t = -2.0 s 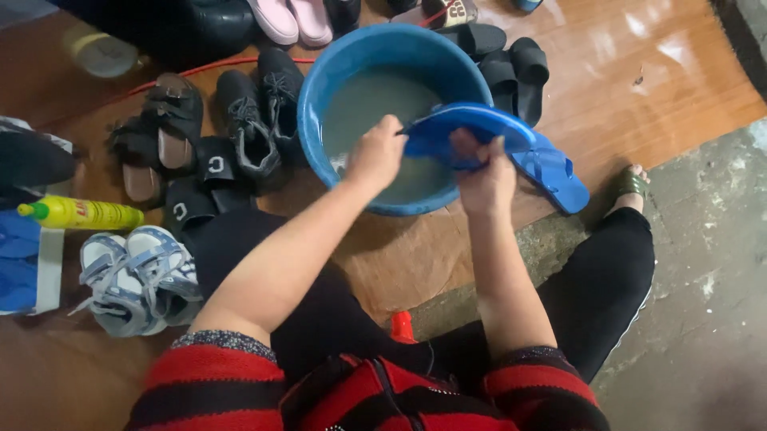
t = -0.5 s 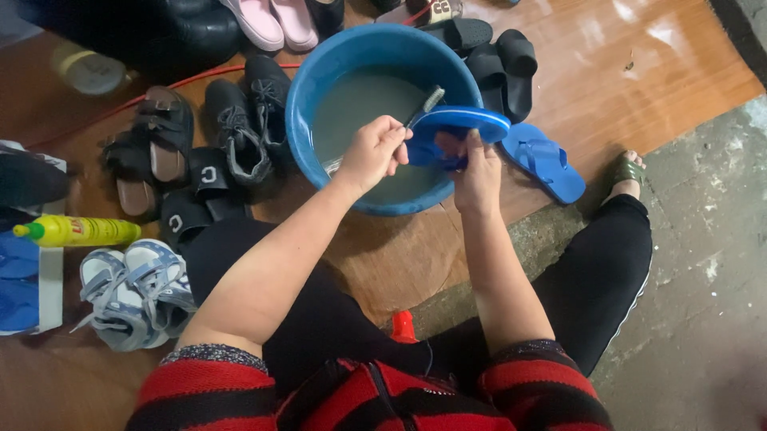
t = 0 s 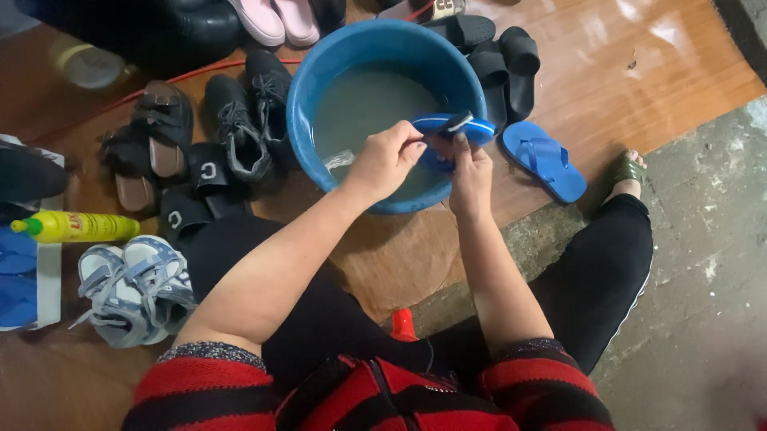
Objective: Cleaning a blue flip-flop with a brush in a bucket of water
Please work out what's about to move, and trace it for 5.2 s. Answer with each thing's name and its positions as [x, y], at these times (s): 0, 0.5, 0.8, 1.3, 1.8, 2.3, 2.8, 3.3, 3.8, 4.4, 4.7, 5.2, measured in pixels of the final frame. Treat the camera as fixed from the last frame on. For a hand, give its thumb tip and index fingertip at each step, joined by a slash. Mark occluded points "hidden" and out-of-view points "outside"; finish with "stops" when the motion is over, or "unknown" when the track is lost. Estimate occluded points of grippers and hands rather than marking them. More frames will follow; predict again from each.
blue flip-flop: [452, 134] [459, 130] [460, 131] [457, 131] [461, 126] [472, 119] [480, 116] [454, 134] [439, 137] [443, 136] [457, 128] [458, 131]
black toothbrush: [441, 129] [418, 112] [431, 124] [446, 130] [401, 105] [389, 114] [374, 119] [433, 125] [448, 143] [445, 137] [410, 117] [426, 121]
left hand: [423, 143]/[422, 138] [400, 126]/[399, 130] [409, 135]/[408, 138] [426, 148]/[422, 140] [388, 124]/[382, 125] [379, 130]/[371, 133] [364, 130]/[363, 135] [421, 146]/[414, 140] [434, 163]/[425, 155] [427, 153]/[418, 147] [395, 128]/[391, 135] [411, 139]/[405, 135]
right hand: [456, 125]/[449, 153] [479, 124]/[467, 156] [468, 129]/[454, 151] [465, 130]/[449, 147] [496, 120]/[477, 153] [520, 124]/[498, 149] [532, 125]/[504, 150] [464, 127]/[446, 150] [446, 144]/[436, 162] [447, 134]/[437, 157] [480, 125]/[458, 157] [478, 130]/[459, 157]

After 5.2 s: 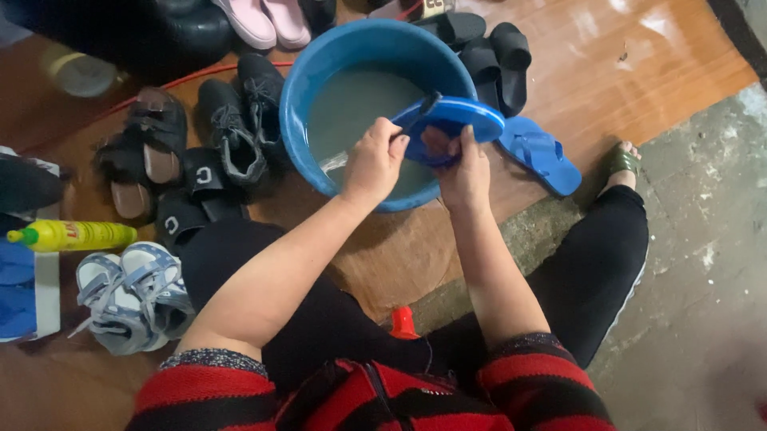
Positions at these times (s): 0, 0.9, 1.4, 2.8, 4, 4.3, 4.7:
blue flip-flop: [448, 125] [476, 111] [454, 129] [381, 116] stops
black toothbrush: [416, 116] [374, 97] [401, 96] [446, 126] [427, 115] stops
left hand: [402, 134]/[396, 130] [366, 116]/[358, 118] [388, 116]/[387, 117] [385, 113]/[375, 126] [398, 117]/[387, 130] [395, 120]/[381, 126] [392, 121]/[378, 123]
right hand: [468, 123]/[450, 151] [531, 121]/[504, 147] [484, 120]/[464, 129] [458, 158]/[455, 119] [453, 132]/[443, 118] stops

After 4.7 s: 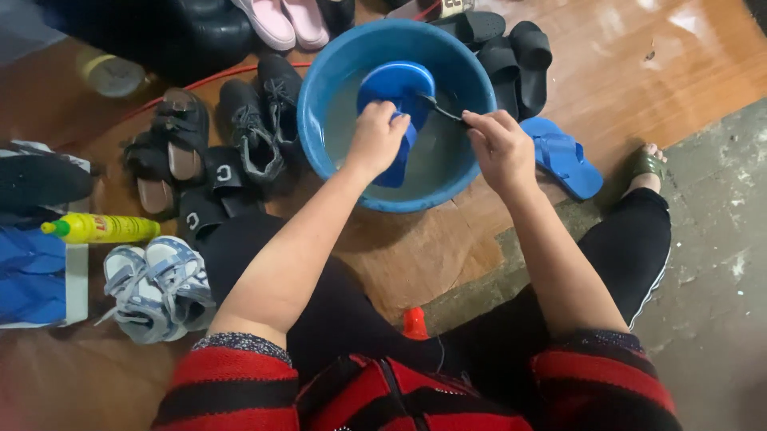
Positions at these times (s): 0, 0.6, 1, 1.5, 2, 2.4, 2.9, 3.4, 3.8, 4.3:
blue flip-flop: [397, 115] [398, 94] [334, 75] [307, 57] [327, 73] [325, 73] [323, 76] [326, 70] [347, 87] [363, 88]
black toothbrush: [445, 111] [438, 135] [438, 145] [451, 142] [370, 106] [378, 120] [426, 121] [410, 170] [415, 71] [423, 100]
left hand: [409, 118]/[395, 120] [412, 99]/[399, 107] [323, 53]/[332, 67] [280, 29]/[301, 40] [297, 43]/[309, 55] [297, 40]/[317, 51] [297, 45]/[315, 55] [323, 46]/[334, 63] [363, 70]/[364, 86] [374, 69]/[378, 79]
right hand: [471, 130]/[464, 116] [462, 143]/[453, 135] [466, 159]/[452, 147] [464, 157]/[452, 133] [395, 143]/[384, 119] [396, 158]/[387, 131] [425, 158]/[439, 128] [426, 169]/[426, 172] [451, 96]/[438, 78] [449, 100]/[440, 98]

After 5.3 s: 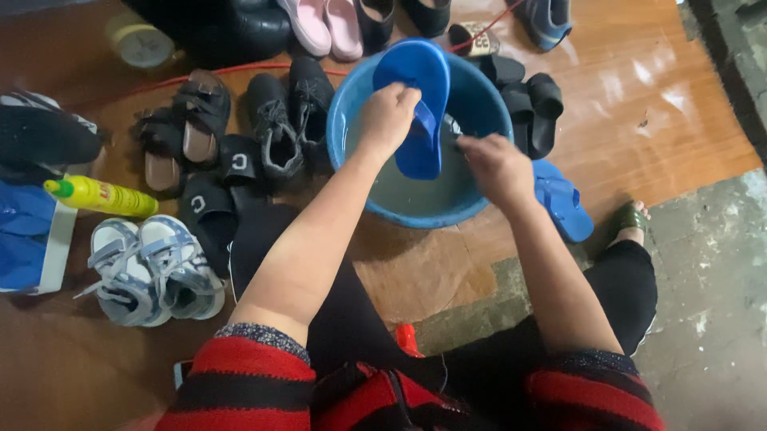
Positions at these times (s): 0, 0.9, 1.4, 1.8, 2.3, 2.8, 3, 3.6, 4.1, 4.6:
blue flip-flop: [415, 108] [445, 109] [418, 134] [423, 138] [417, 124] [421, 134] [431, 137] [436, 138] [437, 141] [426, 136]
black toothbrush: [455, 132] [545, 130] [486, 142] [475, 156] [459, 180] [464, 172] [473, 168] [480, 170] [470, 187] [474, 179]
left hand: [419, 94]/[416, 109] [468, 136]/[441, 132] [445, 149]/[424, 137] [435, 182]/[430, 157] [424, 173]/[423, 150] [425, 185]/[428, 156] [430, 191]/[438, 165] [430, 195]/[439, 176] [429, 197]/[439, 171] [428, 190]/[431, 160]
right hand: [472, 152]/[462, 143] [497, 138]/[505, 138] [503, 172]/[506, 161] [498, 165]/[496, 158] [492, 188]/[489, 184] [494, 183]/[490, 175] [490, 177]/[488, 169] [494, 177]/[489, 165] [498, 193]/[488, 182] [504, 190]/[501, 179]

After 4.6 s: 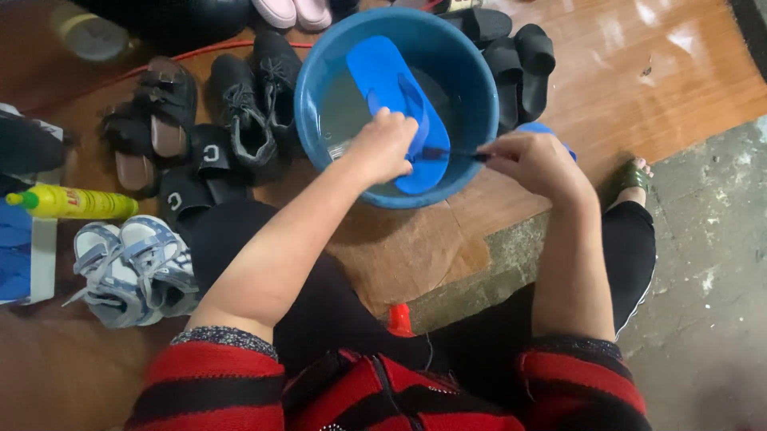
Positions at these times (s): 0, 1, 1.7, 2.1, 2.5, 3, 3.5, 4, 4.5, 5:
blue flip-flop: [399, 111] [413, 152] [430, 119] [387, 94] [398, 117] [374, 114] [382, 126] [375, 124] [370, 122] [375, 128]
black toothbrush: [453, 154] [431, 132] [446, 123] [423, 115] [432, 116] [443, 122] [451, 118] [450, 120] [439, 126] [421, 129]
left hand: [406, 170]/[406, 137] [412, 180]/[420, 165] [408, 134]/[395, 123] [377, 113]/[365, 106] [383, 119]/[366, 113] [356, 112]/[344, 109] [370, 116]/[353, 110] [363, 117]/[346, 112] [358, 111]/[342, 108] [369, 92]/[346, 115]
right hand: [485, 165]/[482, 152] [435, 173]/[443, 167] [415, 150]/[426, 148] [443, 144]/[439, 128] [450, 143]/[447, 126] [458, 148]/[454, 137] [462, 145]/[459, 134] [459, 149]/[458, 137] [449, 157]/[447, 140] [437, 156]/[430, 139]

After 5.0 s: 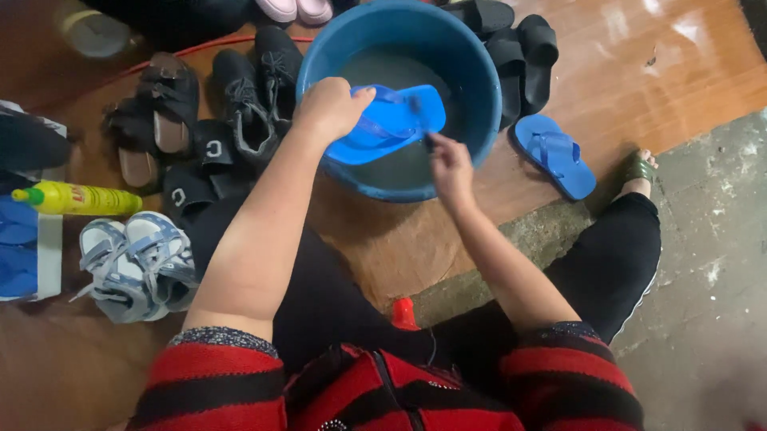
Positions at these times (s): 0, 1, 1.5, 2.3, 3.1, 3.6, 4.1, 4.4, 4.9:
blue flip-flop: [378, 122] [385, 127] [357, 125] [367, 116] [366, 111] [355, 113] [368, 110] [381, 116] [378, 121]
black toothbrush: [423, 123] [433, 118] [403, 136] [425, 132] [374, 149] [373, 153] [422, 123] stops
left hand: [371, 86]/[348, 110] [374, 108]/[367, 103] [360, 91]/[345, 94] [379, 126]/[352, 91] [342, 81]/[338, 93] [343, 93]/[341, 97] [352, 84]/[348, 92] [376, 104]/[368, 102] [370, 106]/[367, 114]
right hand: [440, 150]/[433, 134] [443, 148]/[441, 133] [416, 170]/[413, 150] [440, 159]/[434, 143] [400, 180]/[391, 159] [403, 176]/[394, 161] [438, 154]/[434, 136] stops

